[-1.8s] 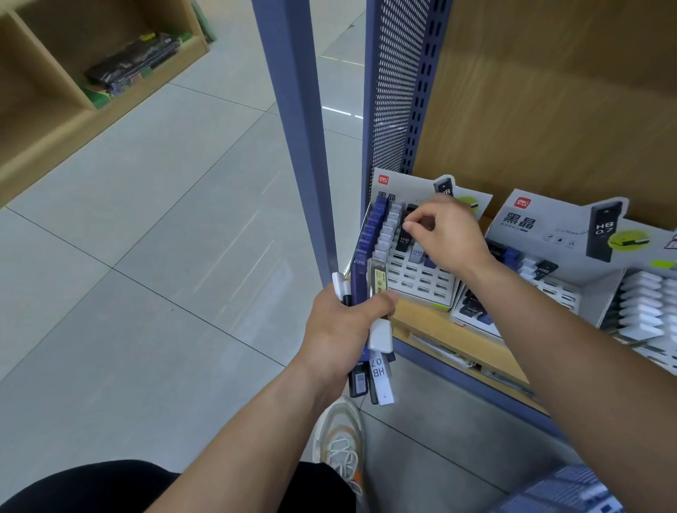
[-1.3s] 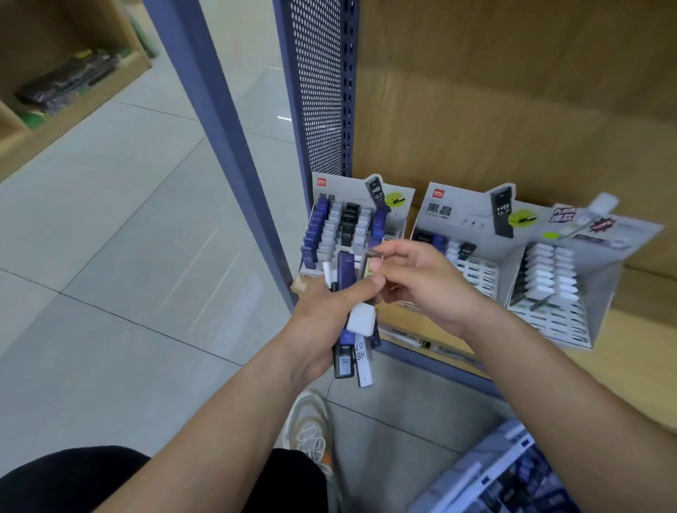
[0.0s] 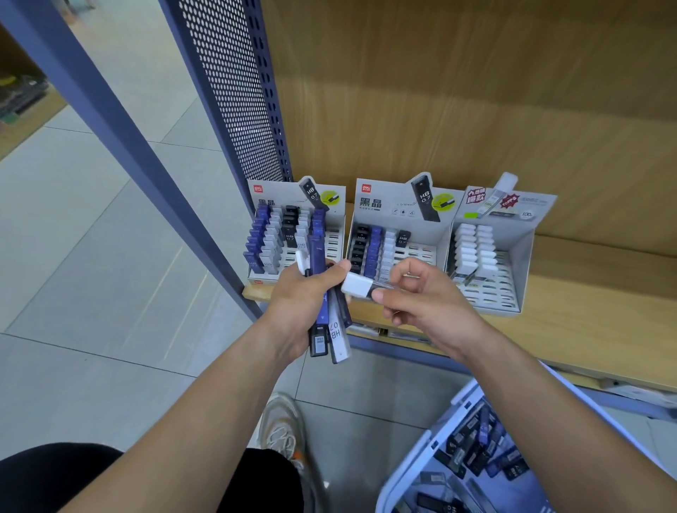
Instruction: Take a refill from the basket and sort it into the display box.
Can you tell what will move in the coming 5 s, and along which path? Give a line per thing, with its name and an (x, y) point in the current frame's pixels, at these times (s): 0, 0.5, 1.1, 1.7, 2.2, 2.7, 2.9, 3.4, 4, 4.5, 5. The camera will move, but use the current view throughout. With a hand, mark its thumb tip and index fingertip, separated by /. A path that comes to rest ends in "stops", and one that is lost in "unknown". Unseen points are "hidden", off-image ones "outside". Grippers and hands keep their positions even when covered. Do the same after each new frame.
bunch of lead refill cases: (323, 301) (365, 305) (402, 327) (392, 326) (388, 322) (392, 314) (399, 308) (399, 304) (387, 302) (389, 304) (299, 334)
clear refill case with white cap: (370, 289) (457, 301) (482, 281) (475, 273) (469, 278) (468, 279) (468, 279) (468, 279) (468, 279) (468, 279) hidden
light grey refill case: (336, 331) (373, 335) (406, 357) (396, 354) (393, 352) (399, 343) (410, 337) (420, 338) (417, 332) (452, 336) (376, 280)
blue refill case: (318, 277) (365, 281) (406, 305) (395, 303) (392, 301) (393, 293) (400, 287) (399, 282) (387, 281) (389, 283) (298, 316)
left hand: (350, 260)/(343, 269) (391, 270)/(388, 285) (433, 304)/(427, 313) (420, 302)/(414, 305) (418, 296)/(408, 301) (421, 286)/(416, 292) (427, 277)/(423, 285) (426, 268)/(422, 276) (409, 273)/(408, 273) (410, 273)/(408, 276) (320, 308)/(314, 309)
right hand: (372, 296)/(387, 287) (450, 299)/(448, 301) (490, 268)/(495, 258) (476, 270)/(478, 266) (476, 273)/(470, 268) (475, 271)/(471, 273) (423, 322)/(438, 329) (423, 366)/(435, 355) (426, 360)/(416, 330) (467, 346)/(453, 330) (388, 259)/(388, 260)

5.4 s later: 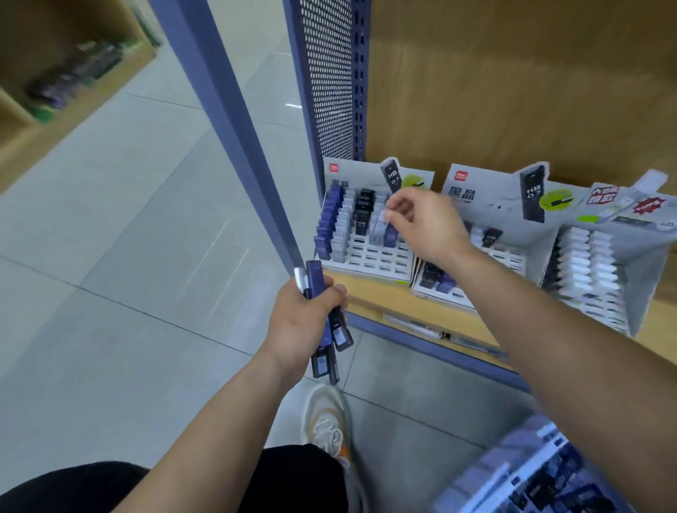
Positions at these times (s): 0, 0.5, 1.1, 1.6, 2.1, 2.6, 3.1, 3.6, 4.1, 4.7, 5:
bunch of lead refill cases: (323, 323) (335, 313) (339, 310) (372, 306) (414, 303) (418, 308) (418, 312) (413, 312) (407, 312) (416, 306) (437, 312)
black refill case: (340, 329) (353, 323) (357, 321) (395, 306) (469, 288) (473, 290) (493, 292) (510, 240) (496, 241) stops
blue refill case: hidden hidden hidden hidden (435, 310) (435, 319) (435, 327) (428, 325) (420, 327) (433, 318) (459, 321)
blue refill case: (319, 299) (333, 292) (337, 291) (369, 278) (411, 278) (420, 286) (422, 292) (417, 292) (410, 294) (417, 283) (438, 289)
left hand: (340, 289)/(334, 289) (354, 281)/(347, 282) (358, 280)/(351, 279) (394, 261)/(391, 273) (444, 249)/(426, 266) (452, 269)/(443, 277) (456, 278)/(441, 280) (449, 275)/(435, 280) (439, 279)/(424, 279) (444, 271)/(437, 275) (466, 274)/(463, 282)
right hand: (385, 211)/(386, 211) (377, 217)/(378, 218) (373, 231)/(375, 230) (388, 319)/(406, 307) (471, 293)/(468, 282) (491, 289)/(484, 281) (498, 300)/(487, 288) (524, 232)/(520, 222) (512, 234)/(506, 226) (504, 232)/(506, 243) (452, 332)/(478, 319)

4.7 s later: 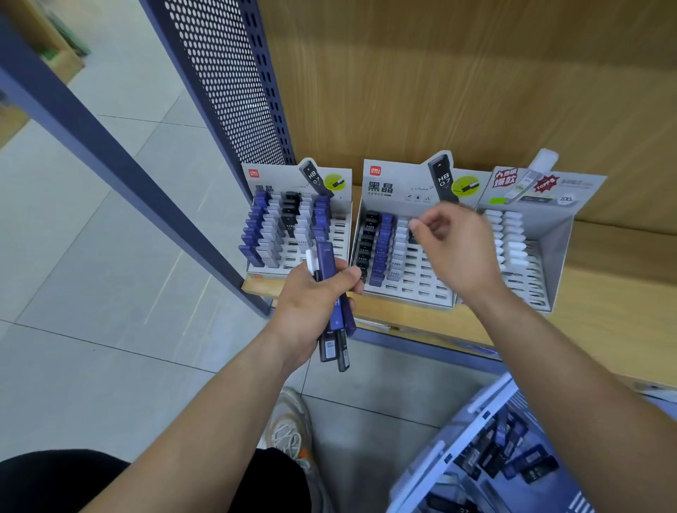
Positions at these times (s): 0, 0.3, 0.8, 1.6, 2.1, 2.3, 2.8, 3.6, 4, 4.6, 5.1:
bunch of lead refill cases: (332, 307) (351, 310) (356, 315) (346, 315) (339, 314) (339, 316) (337, 316) (343, 306) (365, 321) (345, 341) (271, 336)
blue refill case: (348, 316) (365, 316) (399, 298) (453, 262) (445, 223) (440, 229) (440, 230) (433, 230) stops
blue refill case: (331, 283) (350, 287) (359, 293) (349, 293) (342, 295) (342, 297) (341, 297) (345, 287) (369, 297) (356, 291) (345, 252)
black refill case: hidden hidden hidden hidden hidden hidden hidden hidden (359, 353) (343, 351) (273, 344)
left hand: (356, 269)/(350, 274) (375, 269)/(372, 278) (391, 271)/(379, 282) (375, 273)/(362, 282) (367, 276)/(355, 285) (369, 277)/(355, 287) (365, 278)/(353, 288) (370, 266)/(362, 278) (395, 259)/(387, 287) (385, 266)/(364, 294) (299, 296)/(288, 296)
right hand: (415, 223)/(418, 233) (355, 330)/(379, 314) (425, 297)/(420, 290) (462, 245)/(457, 234) (454, 219)/(450, 210) (446, 226)/(443, 218) (440, 231)/(438, 226) (441, 225)/(436, 227) (360, 346)/(379, 338) (373, 326)/(367, 325) (362, 235)/(362, 241)

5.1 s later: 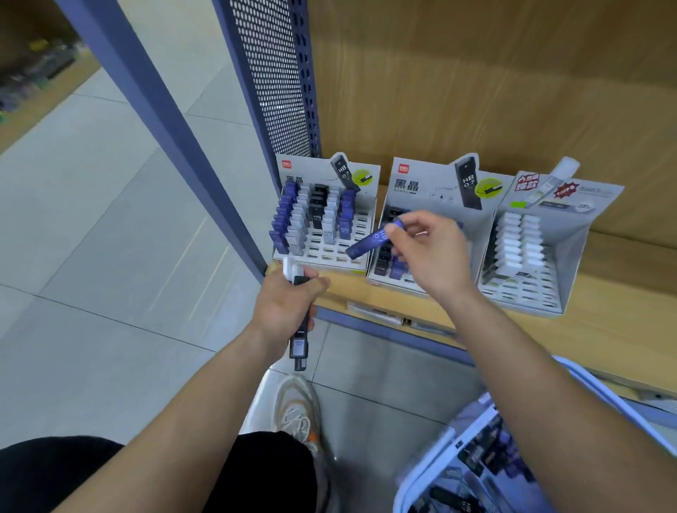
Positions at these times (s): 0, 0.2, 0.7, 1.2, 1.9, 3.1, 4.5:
bunch of lead refill cases: (298, 315) (284, 317) (289, 309) (300, 301) (340, 295) (335, 309) (275, 310)
blue refill case: (373, 240) (354, 231) (346, 233) stops
black refill case: (299, 323) (285, 325) (292, 318) (304, 307) (370, 288) (434, 254) (315, 219)
black refill case: hidden hidden hidden hidden (343, 323) (338, 335) (278, 333)
left hand: (326, 280)/(316, 279) (310, 279)/(298, 280) (315, 268)/(303, 271) (325, 250)/(314, 265) (372, 228)/(359, 257) (355, 285)/(357, 280) (287, 285)/(290, 275)
right hand: (390, 226)/(391, 231) (360, 217)/(358, 218) (353, 224)/(353, 222) (351, 230)/(351, 226) (382, 307)/(390, 306) (454, 237)/(455, 223) (313, 210)/(311, 203)

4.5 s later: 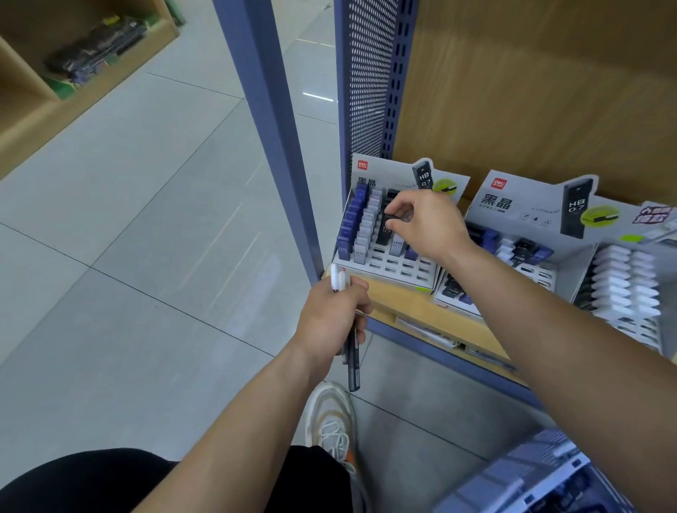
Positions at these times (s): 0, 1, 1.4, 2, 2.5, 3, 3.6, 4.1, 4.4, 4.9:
bunch of lead refill cases: (347, 328) (376, 289) (429, 321) (450, 327) (444, 323) (440, 320) (484, 333) hidden hidden hidden
black refill case: (352, 356) (410, 316) (501, 329) (558, 280) (529, 259) (519, 262) stops
clear refill case with white cap: hidden hidden hidden hidden (447, 328) (442, 323) (491, 340) (667, 384) outside (676, 339)
clear refill case with white cap: hidden hidden hidden hidden hidden (433, 292) (479, 310) (612, 368) (662, 383) (564, 345)
left hand: (362, 302)/(367, 291) (389, 265)/(394, 259) (464, 292)/(461, 314) (481, 310)/(481, 314) (471, 299)/(462, 298) (461, 296)/(463, 298) (515, 312)/(516, 313) (662, 359)/(667, 375) outside (578, 340)/(579, 338)
right hand: (388, 219)/(387, 210) (411, 335)/(418, 328) (500, 334)/(507, 320) (576, 277)/(592, 263) (546, 257)/(541, 246) (535, 260)/(534, 255) (546, 307)/(544, 302) outside outside outside

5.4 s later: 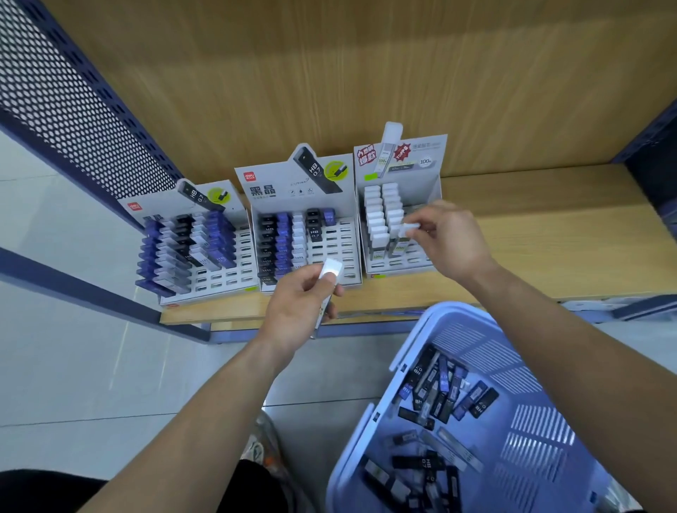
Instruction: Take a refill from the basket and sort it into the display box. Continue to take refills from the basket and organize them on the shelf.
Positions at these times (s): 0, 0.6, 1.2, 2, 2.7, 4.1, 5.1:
clear refill case with white cap: (400, 238) (396, 238) hidden hidden hidden (362, 230) (362, 230)
clear refill case with white cap: (325, 294) (342, 289) (390, 238) (386, 254) (380, 251) (345, 241) (345, 241)
left hand: (328, 273)/(341, 277) (343, 276)/(341, 272) (351, 302)/(337, 268) (358, 322)/(342, 275) (366, 320)/(354, 277) (438, 423)/(420, 376) (455, 397)/(422, 367)
right hand: (411, 230)/(405, 222) (403, 236)/(396, 230) (389, 233)/(386, 230) (390, 247)/(386, 248) (391, 253)/(383, 248) (469, 395)/(493, 398) (466, 401)/(481, 395)

